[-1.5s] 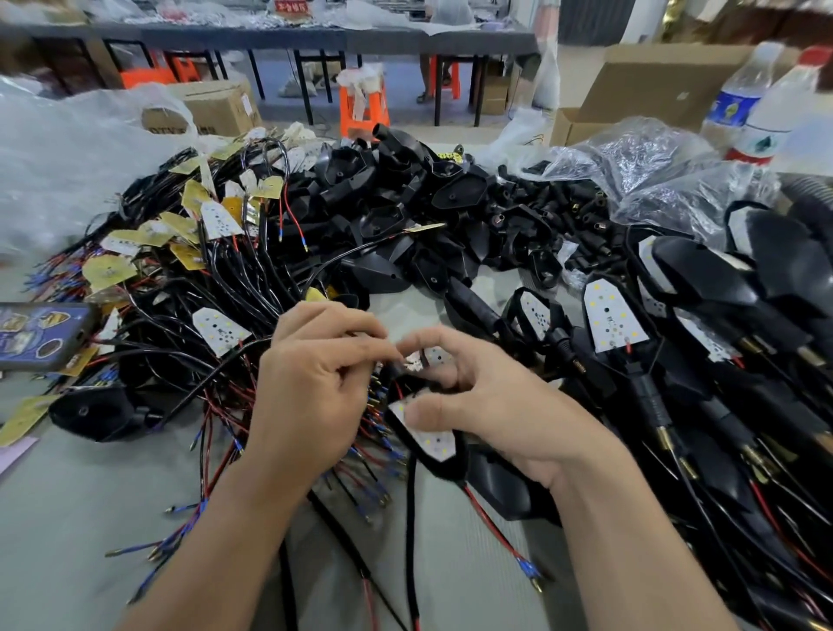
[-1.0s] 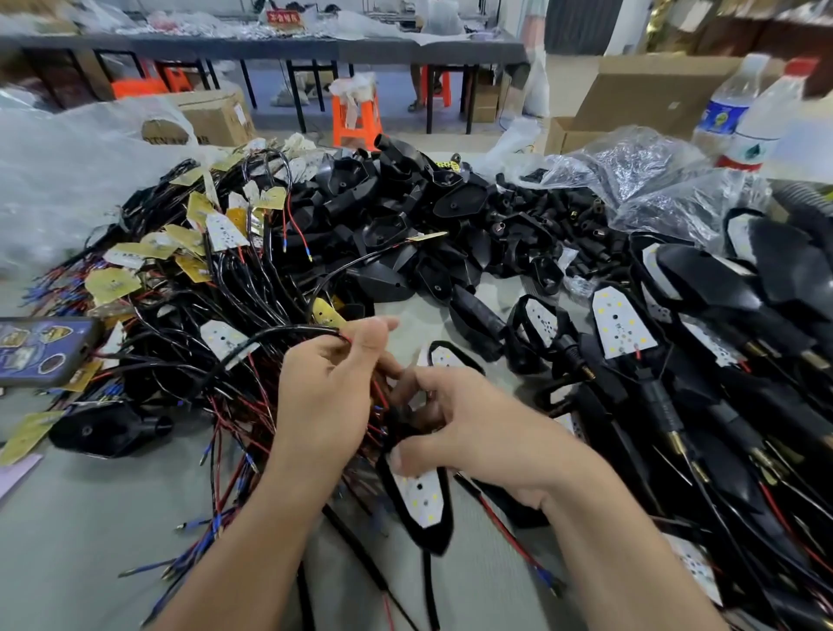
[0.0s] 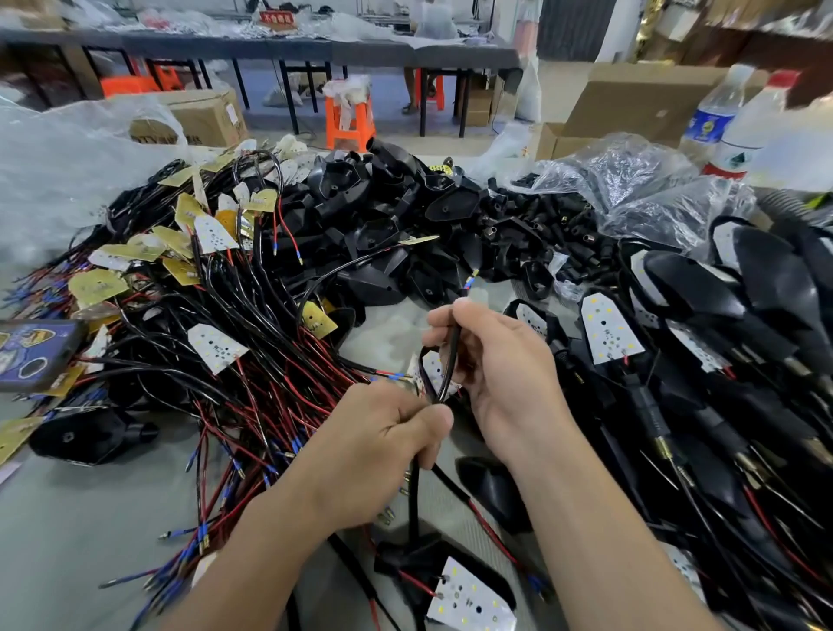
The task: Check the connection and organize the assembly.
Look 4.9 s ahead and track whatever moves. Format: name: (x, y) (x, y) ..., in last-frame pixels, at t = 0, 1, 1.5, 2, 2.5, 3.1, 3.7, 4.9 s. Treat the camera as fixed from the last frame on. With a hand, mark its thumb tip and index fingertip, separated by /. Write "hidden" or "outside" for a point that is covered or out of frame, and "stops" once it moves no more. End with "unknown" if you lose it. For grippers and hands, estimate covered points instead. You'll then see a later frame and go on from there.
black lamp housing with wired LED board: (449, 579) (392, 503) (371, 436) (424, 422) (406, 419) (391, 435) (376, 425) (442, 552)
left hand: (445, 406)/(425, 460) (408, 369)/(439, 404) (342, 331)/(389, 349) (412, 396)/(421, 337) (401, 410)/(424, 342) (369, 346)/(396, 345) (359, 335)/(387, 329) (390, 312)/(408, 312)
right hand: (454, 305)/(429, 324) (440, 203)/(422, 233) (358, 470)/(390, 477) (436, 393)/(431, 384) (401, 422)/(414, 427) (401, 445)/(425, 429) (384, 432)/(407, 469) (399, 295)/(400, 317)

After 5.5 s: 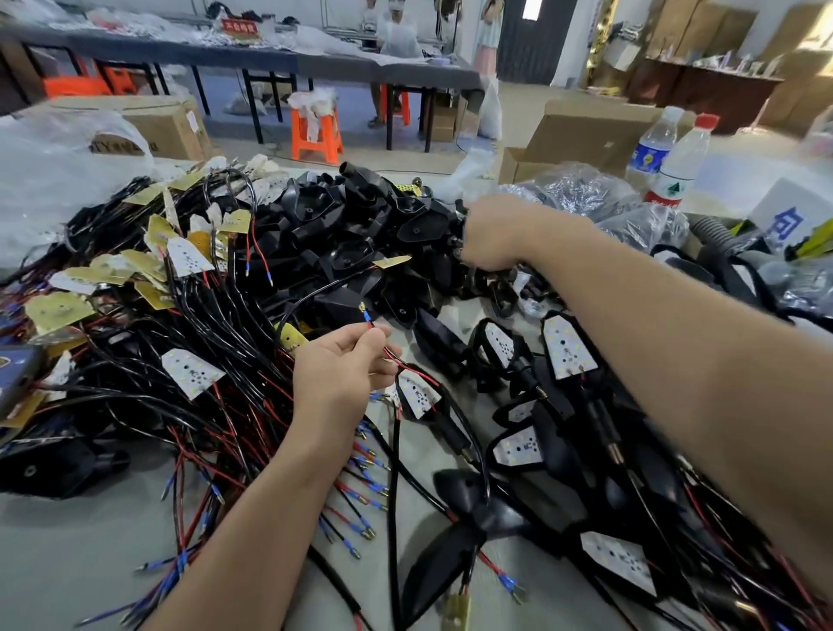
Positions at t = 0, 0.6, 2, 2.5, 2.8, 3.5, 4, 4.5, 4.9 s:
black lamp housing with wired LED board: (440, 567) (444, 565) (449, 591) (450, 598) (449, 604) (449, 595) (449, 595) (444, 588) (444, 587)
black stem connector with brass thread: hidden hidden (423, 307) (438, 326) (435, 326) (429, 329) (427, 324) (418, 334) (412, 339)
left hand: (373, 333)/(389, 333) (368, 337)/(384, 328) (385, 353)/(391, 324) (380, 343)/(399, 331) (387, 353)/(408, 361) (376, 342)/(400, 338) (411, 347)/(397, 322) (405, 359)/(416, 352) (409, 354)/(404, 345)
right hand: (476, 241)/(491, 253) (529, 294)/(530, 294) (404, 331)/(401, 300) (427, 333)/(436, 301) (431, 323)/(433, 306) (423, 338)/(424, 308) (418, 334)/(420, 305) (408, 344)/(419, 320) (422, 319)/(408, 321)

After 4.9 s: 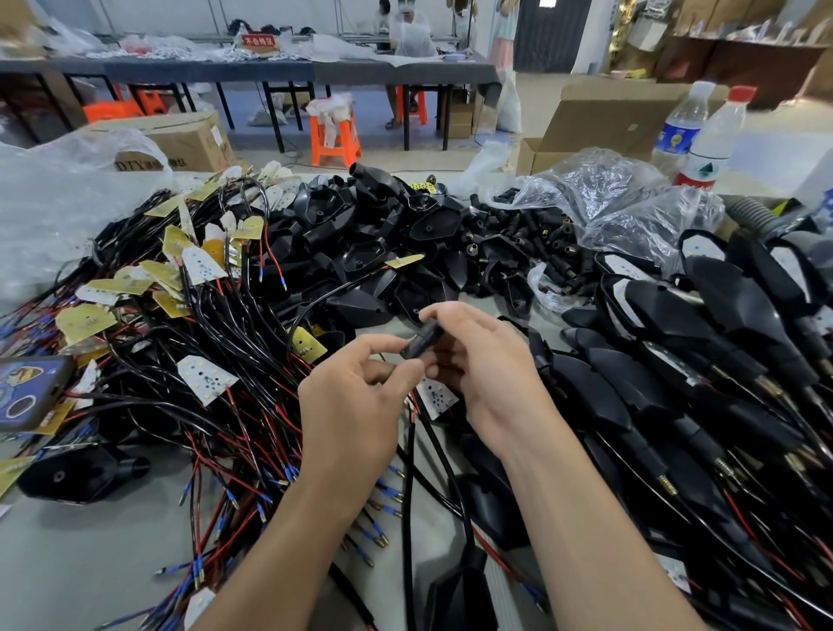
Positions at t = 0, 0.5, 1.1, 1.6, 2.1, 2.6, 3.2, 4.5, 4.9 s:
black lamp housing with wired LED board: (459, 599) (445, 580) (440, 579) (439, 576) (436, 572) (440, 558) (440, 556) (451, 575) (440, 561)
black stem connector with brass thread: (422, 340) (437, 344) (427, 342) (428, 345) (437, 341) (434, 339) (429, 340) (427, 352) (443, 337)
left hand: (419, 355)/(413, 346) (422, 355)/(423, 341) (367, 331)/(318, 300) (346, 318)/(387, 332) (377, 338)/(392, 323) (385, 354)/(404, 354) (392, 359)/(411, 351) (415, 372)/(422, 333) (407, 348)/(405, 341)
right hand: (432, 318)/(417, 321) (487, 293)/(448, 300) (447, 316)/(416, 314) (447, 321)/(419, 323) (460, 323)/(433, 321) (454, 318)/(428, 319) (444, 315)/(424, 322) (433, 319)/(432, 331) (455, 309)/(449, 318)

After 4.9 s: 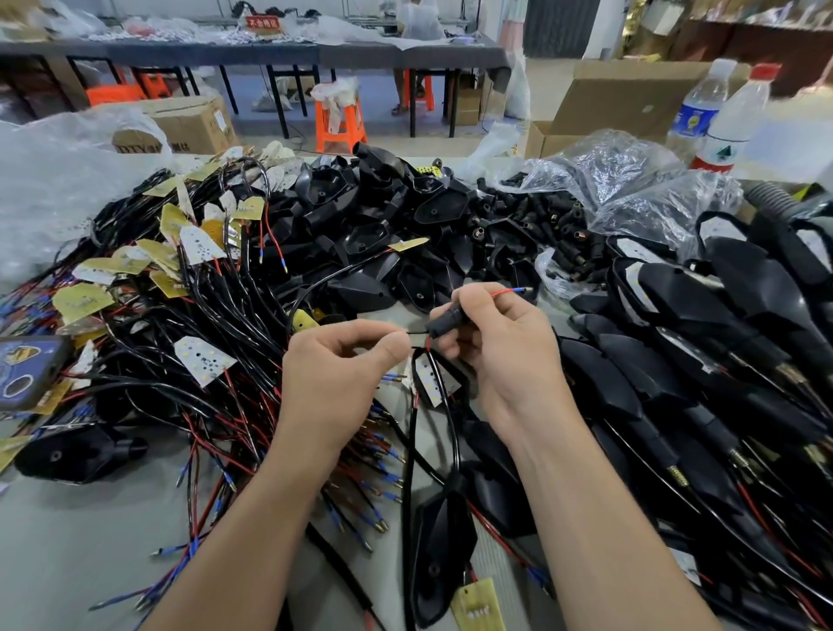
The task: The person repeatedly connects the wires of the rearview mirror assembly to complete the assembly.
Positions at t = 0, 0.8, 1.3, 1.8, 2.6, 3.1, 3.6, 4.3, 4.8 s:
black lamp housing with wired LED board: (441, 549) (477, 592) (467, 574) (467, 583) (450, 578) (400, 577) (367, 580) (343, 553) (347, 550)
black stem connector with brass thread: (448, 320) (439, 345) (432, 323) (422, 344) (442, 342) (468, 340) (471, 349) (417, 314) (435, 354)
left hand: (410, 331)/(408, 323) (442, 379)/(437, 304) (427, 354)/(419, 337) (426, 372)/(425, 381) (442, 348)/(450, 338) (463, 355)/(481, 375) (466, 368)/(481, 399) (426, 337)/(431, 366) (436, 374)/(417, 407)
right hand: (460, 291)/(454, 300) (436, 299)/(417, 322) (442, 295)/(431, 303) (417, 326)/(411, 325) (445, 288)/(415, 307) (504, 256)/(471, 284) (490, 272)/(464, 294) (458, 334)/(439, 313) (447, 272)/(431, 270)

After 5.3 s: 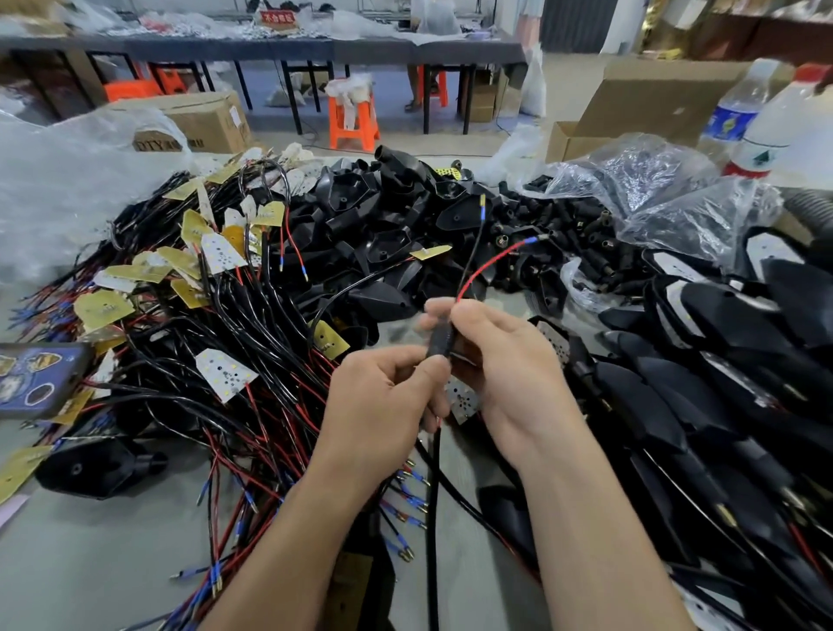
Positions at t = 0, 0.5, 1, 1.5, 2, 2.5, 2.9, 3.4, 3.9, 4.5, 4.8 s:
black lamp housing with wired LED board: (364, 579) (353, 587) (369, 542) (389, 432) (358, 436) (359, 400) (344, 395) (348, 407) (358, 407) (352, 416) (349, 411)
black stem connector with brass thread: (441, 341) (447, 353) (448, 363) (504, 310) (478, 378) (487, 353) (474, 373) (469, 381) (458, 393) (453, 399) (447, 396)
left hand: (436, 354)/(454, 386) (446, 370)/(443, 420) (445, 386)/(443, 426) (431, 408)/(454, 374) (363, 452)/(391, 391) (357, 412)/(366, 365) (320, 393)/(331, 372) (332, 397)/(341, 375) (346, 396)/(358, 373) (347, 409)/(353, 383) (347, 405)/(349, 373)
right hand: (458, 311)/(432, 312) (470, 301)/(450, 303) (512, 293)/(486, 296) (514, 302)/(500, 293) (462, 377)/(464, 363) (485, 348)/(479, 337) (452, 382)/(463, 363) (444, 400)/(452, 374) (435, 425)/(444, 392) (443, 432)/(450, 391) (447, 407)/(452, 386)

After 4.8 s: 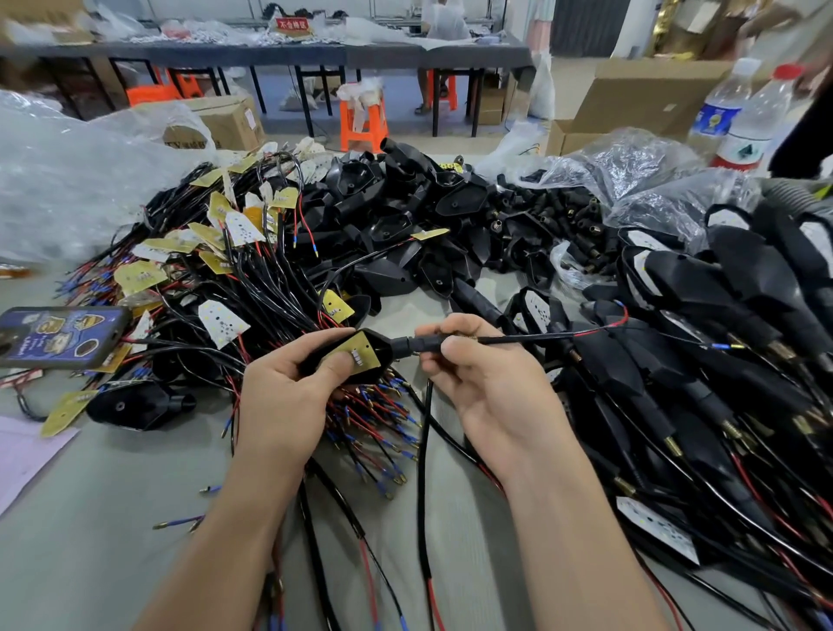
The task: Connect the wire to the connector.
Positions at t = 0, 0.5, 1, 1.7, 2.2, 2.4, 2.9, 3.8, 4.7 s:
black lamp housing with wired LED board: (351, 355) (350, 361) (356, 362) (387, 344) (387, 349) (387, 348) (391, 370) (387, 352) (387, 362)
black stem connector with brass thread: (436, 343) (433, 353) (420, 350) (451, 336) (450, 336) (446, 339) (438, 353) (439, 350) (442, 346)
left hand: (350, 353)/(352, 325) (338, 353)/(363, 333) (347, 355)/(368, 331) (360, 348)/(349, 319) (353, 353)/(376, 339) (355, 350)/(343, 323) (383, 384)/(398, 355) (385, 341)/(384, 336) (384, 338)/(379, 328)
right hand: (436, 355)/(439, 333) (428, 367)/(425, 341) (421, 358)/(418, 343) (448, 345)/(445, 316) (448, 339)/(447, 320) (445, 342)/(441, 324) (431, 358)/(422, 345) (433, 352)/(429, 341) (431, 357)/(437, 333)

